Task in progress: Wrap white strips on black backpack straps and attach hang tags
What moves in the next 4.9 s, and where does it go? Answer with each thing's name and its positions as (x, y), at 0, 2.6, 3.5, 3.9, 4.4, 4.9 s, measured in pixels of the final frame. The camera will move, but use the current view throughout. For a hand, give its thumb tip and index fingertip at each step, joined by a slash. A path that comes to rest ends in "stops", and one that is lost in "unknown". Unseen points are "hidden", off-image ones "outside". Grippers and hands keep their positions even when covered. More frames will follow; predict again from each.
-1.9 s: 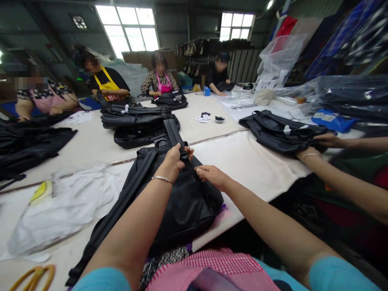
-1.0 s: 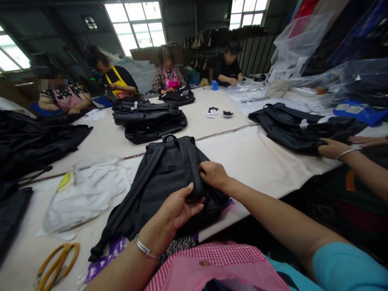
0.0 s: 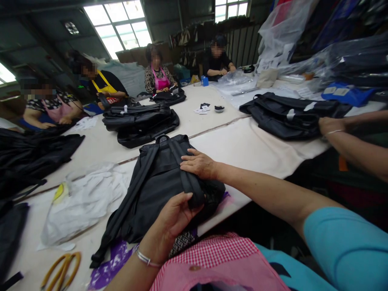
black backpack: (165, 183) (152, 195) (161, 191) (157, 192) stops
white serrated strip: hidden (86, 198) (196, 182) (205, 189) (188, 175) (174, 185)
left hand: (192, 194)/(195, 189) (177, 182)/(183, 181) (188, 181)/(189, 182) (188, 182)/(186, 177) (181, 183)/(184, 182) (180, 184)/(182, 182)
right hand: (188, 171)/(182, 170) (86, 199)/(91, 200) (191, 179)/(193, 182) (183, 177)/(191, 177) (182, 176)/(190, 178) (188, 181)/(190, 181)

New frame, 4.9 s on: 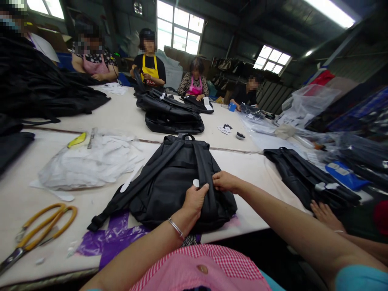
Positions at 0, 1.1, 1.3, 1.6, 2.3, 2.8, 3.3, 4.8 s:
right hand: (212, 185)/(216, 186) (206, 184)/(197, 179) (207, 184)/(197, 182) (206, 186)/(199, 185) (203, 187)/(199, 186) (202, 185)/(198, 184) (204, 184)/(196, 183) (201, 184)/(196, 182)

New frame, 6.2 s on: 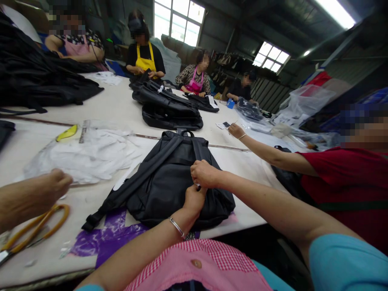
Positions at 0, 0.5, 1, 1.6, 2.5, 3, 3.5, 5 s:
black backpack: (179, 179) (180, 180) (185, 182) (190, 180) (190, 179) (193, 178) (195, 179) (183, 186)
white serrated strip: (198, 185) (197, 181) (201, 180) (203, 181) (200, 181) (207, 182) (209, 178) (209, 185)
right hand: (195, 183)/(196, 183) (194, 172)/(196, 173) (207, 178)/(210, 184) (209, 180)/(209, 185) (207, 179)/(208, 185) (217, 175)/(220, 187) (215, 176)/(219, 183) (213, 188)/(217, 181)

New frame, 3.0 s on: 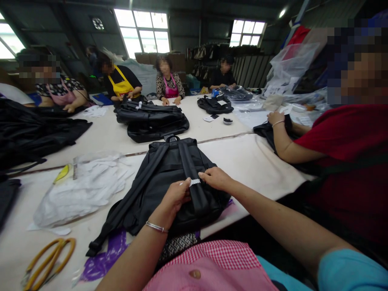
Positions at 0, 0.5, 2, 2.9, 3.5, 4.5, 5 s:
black backpack: (170, 184) (171, 185) (161, 195) (162, 191) (166, 186) (174, 176) (181, 182)
left hand: (192, 178)/(192, 185) (196, 175)/(196, 180) (126, 212)/(128, 206) (108, 206)/(121, 200) (139, 193)/(141, 196) (149, 147)/(155, 141) (149, 149)/(150, 148)
right hand: (199, 173)/(206, 183) (196, 175)/(204, 180) (197, 186)/(203, 178) (187, 236)/(158, 223) (181, 207)/(172, 198) (193, 142)/(188, 140) (194, 141)/(191, 140)

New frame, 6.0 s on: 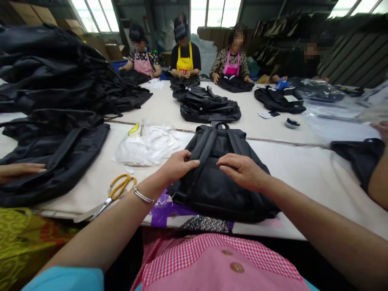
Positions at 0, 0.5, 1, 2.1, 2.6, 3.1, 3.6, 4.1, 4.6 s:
black backpack: (219, 171) (225, 183) (219, 188) (214, 176) (218, 177) (218, 180) (224, 172) (229, 172) (224, 178)
left hand: (200, 163)/(196, 163) (213, 107)/(211, 122) (188, 164)/(185, 160) (196, 161)/(189, 172) (195, 174)/(188, 185) (172, 162)/(170, 164) (193, 148)/(194, 144) (203, 151)/(202, 141) (198, 159)/(193, 161)
right hand: (222, 168)/(216, 168) (210, 133)/(209, 140) (205, 115)/(200, 120) (206, 125)/(204, 125) (205, 136)/(204, 139) (206, 124)/(203, 126) (206, 125)/(201, 127) (212, 127)/(208, 130) (214, 128)/(212, 129)

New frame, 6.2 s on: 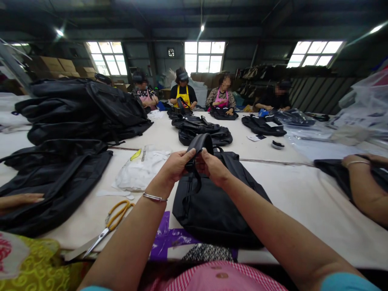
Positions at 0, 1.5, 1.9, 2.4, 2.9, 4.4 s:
left hand: (197, 150)/(197, 157) (198, 160)/(195, 167) (199, 162)/(196, 168) (199, 160)/(195, 169) (201, 162)/(197, 168) (197, 170)/(192, 175)
right hand: (197, 156)/(192, 162) (195, 184)/(196, 191) (197, 175)/(196, 182) (201, 172)/(201, 174) (200, 173)/(207, 178) (206, 172)/(207, 182)

